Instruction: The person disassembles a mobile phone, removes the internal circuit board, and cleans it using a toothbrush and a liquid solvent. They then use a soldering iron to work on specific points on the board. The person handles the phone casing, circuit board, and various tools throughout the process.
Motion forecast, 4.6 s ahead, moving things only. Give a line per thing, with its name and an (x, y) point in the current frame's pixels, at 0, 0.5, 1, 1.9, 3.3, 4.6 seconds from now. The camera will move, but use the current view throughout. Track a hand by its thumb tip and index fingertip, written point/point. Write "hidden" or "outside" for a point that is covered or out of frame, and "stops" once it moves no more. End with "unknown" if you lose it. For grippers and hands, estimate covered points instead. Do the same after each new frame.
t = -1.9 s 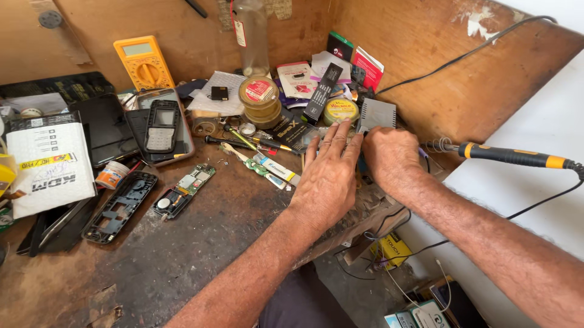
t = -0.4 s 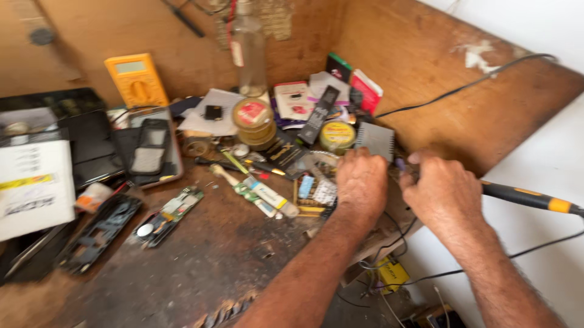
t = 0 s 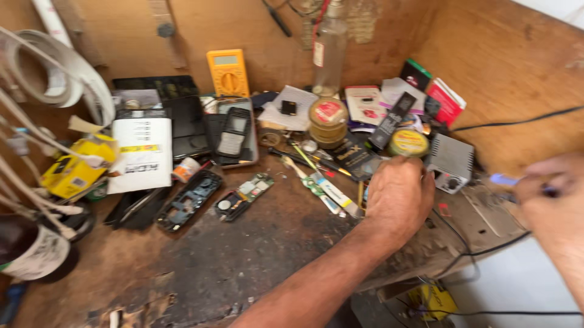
purple-handled soldering iron: (511, 182) (301, 151) (297, 160) (321, 174) (488, 199) (475, 195)
green phone circuit board: (244, 197) (244, 197) (244, 197) (260, 194) (241, 208) (241, 208)
left hand: (432, 175)/(421, 175) (328, 148)/(340, 158) (295, 147)/(309, 159) (265, 196)/(251, 164) (401, 195)/(407, 178) (280, 174)/(276, 169)
right hand: (529, 177)/(527, 178) (335, 170)/(342, 165) (311, 181)/(317, 152) (312, 177)/(316, 170) (472, 190)/(472, 205) (304, 194)/(307, 179)

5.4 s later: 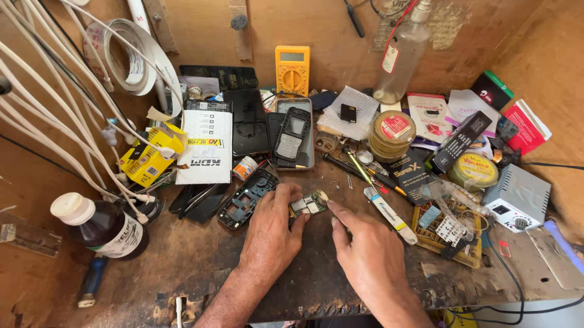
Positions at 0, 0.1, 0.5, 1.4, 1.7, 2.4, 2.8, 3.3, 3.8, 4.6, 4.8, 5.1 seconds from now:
green and white toothbrush: (335, 213) (336, 210) (336, 208) (339, 222) (340, 220) (344, 205) (337, 203) (336, 211) (342, 214) (335, 211) (338, 204) (338, 205)
green phone circuit board: (303, 207) (304, 208) (303, 208) (304, 206) (304, 203) (308, 198) stops
left hand: (303, 218)/(297, 191) (305, 218)/(295, 192) (304, 216)/(294, 196) (304, 218)/(295, 198) (304, 214)/(293, 197) (307, 208)/(300, 188) stops
right hand: (334, 221)/(331, 199) (333, 216)/(330, 194) (331, 211)/(330, 191) (331, 221)/(329, 202) (331, 215)/(329, 195) (333, 203)/(336, 181) (332, 204)/(331, 185) (330, 209)/(327, 188) (335, 212)/(333, 191) (329, 213)/(327, 191) (332, 204)/(330, 186) (333, 205)/(333, 186)

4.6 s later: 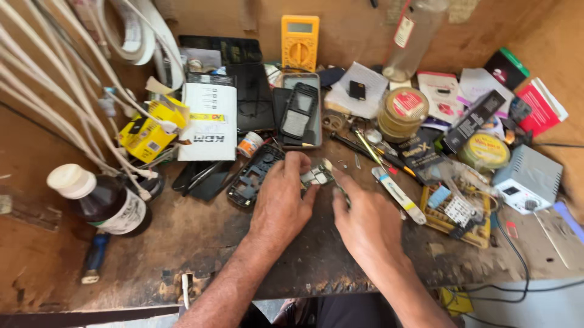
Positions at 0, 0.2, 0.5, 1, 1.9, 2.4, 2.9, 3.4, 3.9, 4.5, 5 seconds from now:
green and white toothbrush: (342, 191) (346, 184) (346, 185) (345, 192) (349, 182) (342, 189) (345, 182) (344, 189) (339, 178) (342, 188) (348, 182)
right hand: (336, 193)/(333, 171) (340, 184)/(338, 166) (341, 185)/(340, 166) (339, 195)/(335, 174) (343, 187)/(341, 168) (337, 191)/(334, 167) (338, 183)/(338, 163) (336, 191)/(335, 170) (334, 180)/(332, 161) (335, 191)/(334, 169) (339, 181)/(337, 162)

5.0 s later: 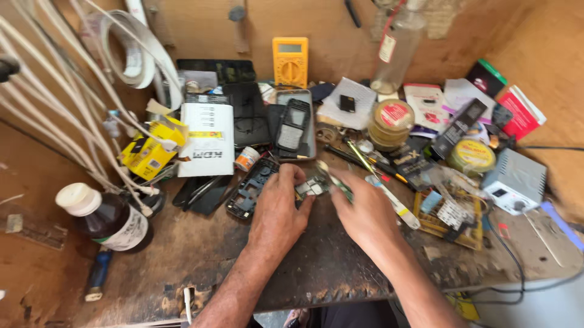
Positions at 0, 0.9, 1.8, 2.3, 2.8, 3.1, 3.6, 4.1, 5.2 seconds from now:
green and white toothbrush: (342, 189) (345, 210) (342, 211) (342, 211) (330, 216) (326, 209) (329, 213) (353, 208) (357, 187)
green phone circuit board: (308, 188) (304, 191) (303, 191) (304, 196) (302, 195) (301, 199) (303, 195) stops
left hand: (312, 196)/(299, 176) (308, 197)/(295, 176) (309, 198)/(296, 173) (310, 209)/(295, 169) (300, 209)/(287, 170) (301, 209)/(286, 171) (300, 208)/(284, 170) (300, 209)/(284, 170) (304, 206)/(296, 175)
right hand: (334, 188)/(331, 170) (336, 213)/(335, 190) (338, 216)/(336, 196) (334, 216)/(334, 191) (325, 220)/(321, 199) (320, 213)/(315, 192) (321, 220)/(315, 199) (340, 212)/(341, 190) (346, 192)/(351, 172)

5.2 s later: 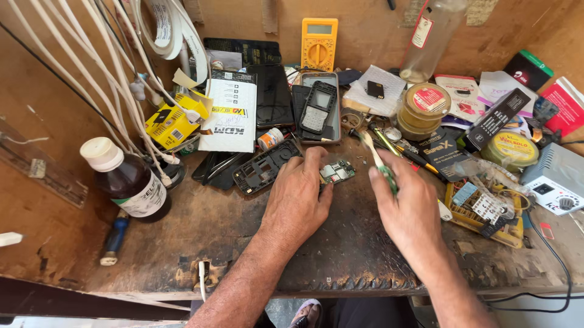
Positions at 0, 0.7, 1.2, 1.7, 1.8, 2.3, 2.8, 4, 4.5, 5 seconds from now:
green and white toothbrush: (385, 171) (383, 166) hidden hidden hidden hidden (377, 159) (371, 184) (359, 186) (353, 181)
left hand: (328, 187)/(322, 153) (336, 183)/(323, 147) (338, 185)/(326, 147) (339, 186)/(328, 148) (340, 186)/(327, 147) (340, 185)/(329, 147) (333, 190)/(323, 144) (333, 190)/(324, 135) (334, 189)/(319, 131) (332, 190)/(316, 132)
right hand: (373, 175)/(379, 156) (372, 161)/(376, 152) (351, 153)/(345, 155) (352, 155)/(347, 155) (352, 155)/(347, 156) (350, 157)/(345, 156) (375, 153)/(378, 149) (367, 185)/(363, 165) (355, 188)/(350, 170) (351, 184)/(344, 165)

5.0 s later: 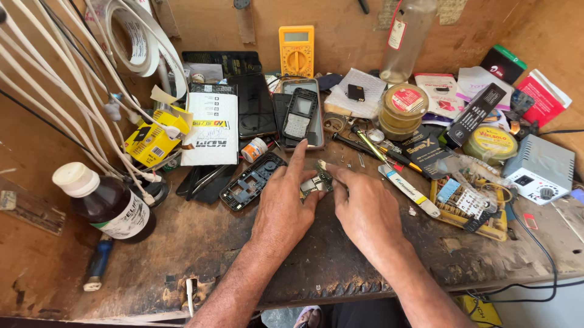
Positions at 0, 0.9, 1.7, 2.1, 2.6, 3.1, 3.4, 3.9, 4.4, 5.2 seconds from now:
green and white toothbrush: (339, 184) (351, 188) (346, 184) (346, 182) (347, 188) (355, 182) (342, 182) (354, 185) (346, 183) (347, 178)

